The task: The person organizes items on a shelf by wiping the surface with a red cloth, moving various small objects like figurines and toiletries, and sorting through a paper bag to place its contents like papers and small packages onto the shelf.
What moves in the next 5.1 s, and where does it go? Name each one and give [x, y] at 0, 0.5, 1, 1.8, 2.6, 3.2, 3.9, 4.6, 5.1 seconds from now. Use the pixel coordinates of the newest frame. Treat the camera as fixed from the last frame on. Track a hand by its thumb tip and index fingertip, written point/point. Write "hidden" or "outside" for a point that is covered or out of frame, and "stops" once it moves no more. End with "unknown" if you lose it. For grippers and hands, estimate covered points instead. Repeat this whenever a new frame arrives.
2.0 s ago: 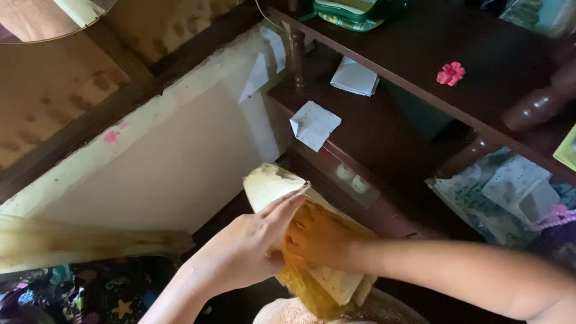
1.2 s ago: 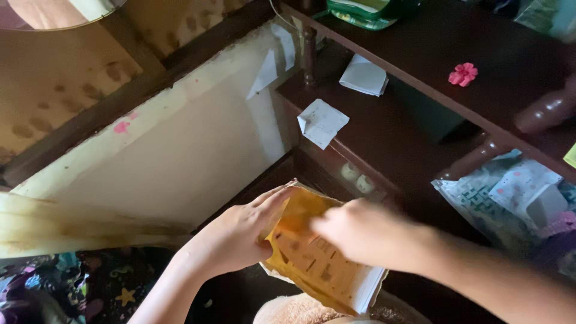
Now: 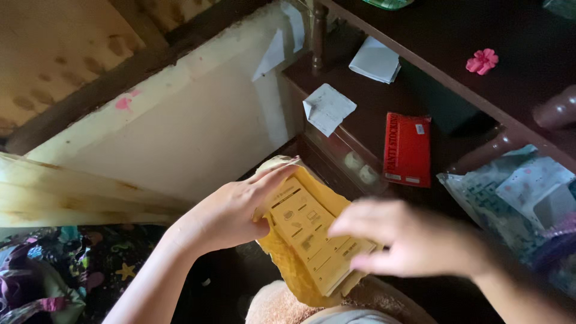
brown paper bag: [311, 234] [303, 237] [315, 253] [319, 255] [332, 214] [320, 218] [310, 197] [343, 218] [341, 242]
small clear packet with pink header: hidden [296, 238] [296, 238] [296, 238] [381, 170] [413, 144] [408, 123] stops
white and pink gem sticker pack: hidden hidden hidden hidden hidden hidden hidden [367, 233] [318, 194]
left hand: [256, 228]/[295, 163] [266, 235]/[299, 171] [289, 214]/[307, 176] [291, 213]/[308, 184] [303, 235]/[319, 208] [271, 214]/[276, 194] [271, 219]/[281, 200] [281, 232]/[291, 212] [281, 213]/[294, 185]
right hand: [359, 257]/[340, 234] [338, 221]/[324, 216] [335, 204]/[321, 191] [333, 219]/[321, 200] [305, 206]/[307, 202] [422, 150]/[421, 138] [313, 214]/[302, 208] [369, 272]/[370, 265] [348, 206]/[336, 192]

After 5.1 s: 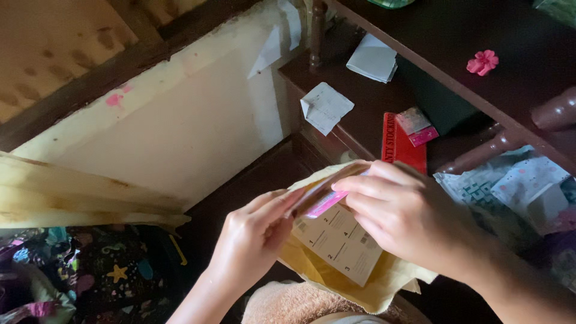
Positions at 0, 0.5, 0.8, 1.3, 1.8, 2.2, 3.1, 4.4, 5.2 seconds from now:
brown paper bag: [347, 248] [320, 235] [295, 205] [305, 211] [280, 200] [270, 200] [310, 221] [297, 213] [275, 208]
white and pink gem sticker pack: [326, 200] [370, 201] [393, 200] [414, 193] [405, 104] [417, 135] [411, 153] stops
left hand: [285, 218]/[298, 188] [270, 227]/[273, 197] [247, 223]/[245, 196] [254, 229]/[252, 197] [238, 205]/[233, 183] [226, 210]/[224, 188] [262, 224]/[268, 210] [257, 234]/[250, 184] [258, 208]/[236, 163]
right hand: [354, 211]/[343, 197] [389, 234]/[405, 204] [428, 233]/[433, 213] [441, 208]/[449, 202] [449, 134]/[447, 126] [423, 170]/[426, 147] [335, 194]/[329, 187] [341, 175]/[337, 155] [326, 194]/[313, 165]

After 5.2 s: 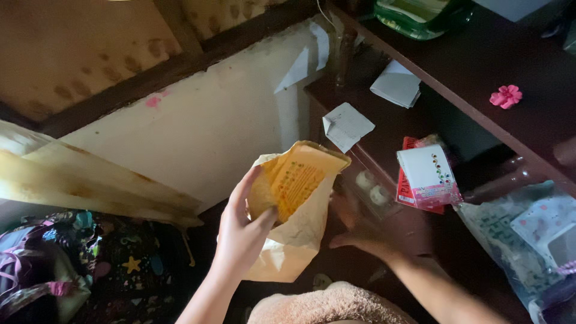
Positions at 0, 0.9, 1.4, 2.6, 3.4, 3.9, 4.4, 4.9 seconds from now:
brown paper bag: [290, 212] [243, 215] outside outside hidden hidden hidden hidden
small white paper scrap: [347, 126] [347, 126] [347, 126] [347, 126] [347, 126] [347, 126] [359, 143] [363, 139]
left hand: [274, 210]/[258, 165] [225, 217]/[210, 200] outside outside [231, 242]/[210, 197] [384, 224]/[404, 195] [337, 140]/[330, 150] [356, 121]/[361, 126]
right hand: [340, 204]/[328, 177] [254, 185]/[260, 158] [185, 205]/[189, 188] [155, 233]/[158, 219] [250, 187]/[237, 196] [428, 180]/[380, 176] [413, 202]/[403, 210] [378, 139]/[391, 129]

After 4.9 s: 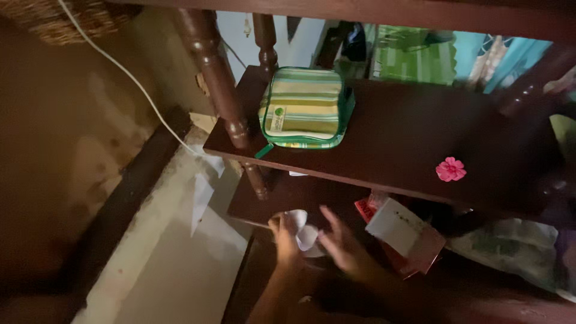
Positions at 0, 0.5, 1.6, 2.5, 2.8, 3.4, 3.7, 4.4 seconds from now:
small white paper scrap: [304, 234] [306, 210] [332, 199] stops
clipped stack of white papers: [297, 174] [297, 174] hidden [396, 288] [485, 323] outside outside outside
left hand: [284, 217]/[290, 215] [298, 198]/[298, 193] [292, 174]/[283, 177] [355, 299]/[347, 278] [435, 307]/[428, 288] [542, 289]/[537, 279] outside [570, 271]/[562, 258]
right hand: [322, 234]/[324, 213] [309, 219]/[308, 207] [344, 207]/[349, 192] [402, 279]/[392, 253] [473, 313]/[462, 291] outside outside outside

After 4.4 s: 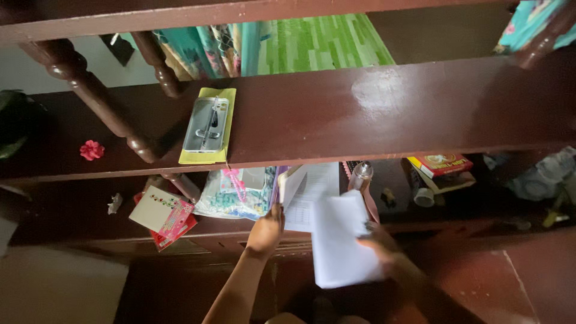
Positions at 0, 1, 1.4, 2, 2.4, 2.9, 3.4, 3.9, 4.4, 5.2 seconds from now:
clipped stack of white papers: [345, 239] [327, 234] hidden hidden hidden hidden hidden hidden hidden hidden
purple book: [286, 189] [311, 200] [308, 207] stops
pink flower hair clip: [92, 150] [92, 150] [92, 150] [92, 150] [92, 150] [71, 180] outside outside outside outside
yellow packet with clear phone case on top: [208, 126] [208, 126] [208, 126] [208, 126] [208, 126] [208, 126] [208, 126] [208, 126] [208, 126] [231, 135]
left hand: [281, 216]/[278, 207] [299, 233]/[299, 224] [275, 245]/[276, 238] [145, 258]/[152, 265] [51, 241]/[51, 247] outside outside outside outside [221, 141]/[204, 130]
right hand: [365, 240]/[361, 232] [335, 219]/[336, 215] [334, 249]/[339, 255] [219, 255]/[232, 256] [93, 204]/[90, 194] [55, 176]/[58, 178] outside outside [37, 213]/[42, 212] [248, 135]/[253, 138]

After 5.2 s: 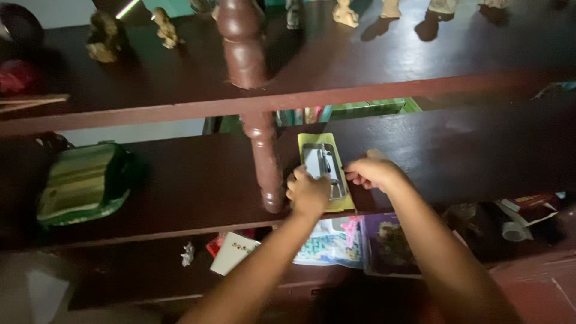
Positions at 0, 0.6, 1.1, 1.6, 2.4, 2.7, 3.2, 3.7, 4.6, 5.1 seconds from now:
red panty stocking packet: [218, 245] [218, 245] [218, 245] [218, 245] [218, 245] [218, 245] [218, 245] [235, 272] [230, 281] [210, 183]
small clear packet with pink header: hidden hidden hidden hidden hidden hidden hidden hidden [269, 285] [237, 154]
white and pink gem sticker pack: [236, 254] [236, 254] [236, 254] [236, 254] [236, 254] [238, 268] [242, 270] [178, 323] outside outside
yellow packet with clear phone case on top: [324, 171] [332, 170] [336, 273] [193, 269] [155, 210] [157, 201] stops
left hand: [328, 177]/[303, 168] [325, 172]/[323, 173] [329, 294]/[325, 281] [183, 281]/[193, 272] [143, 231]/[128, 217] [215, 294]/[217, 296] [224, 262]/[220, 253] [157, 317]/[167, 317] outside/[141, 313] [95, 314]/[105, 299]
right hand: [348, 169]/[352, 172] [349, 175]/[350, 172] [361, 282]/[365, 271] [214, 270]/[224, 264] [187, 219]/[193, 216] [246, 283]/[251, 260] [245, 257]/[245, 246] [248, 243]/[243, 237] [278, 276]/[265, 268] [243, 171]/[250, 161]

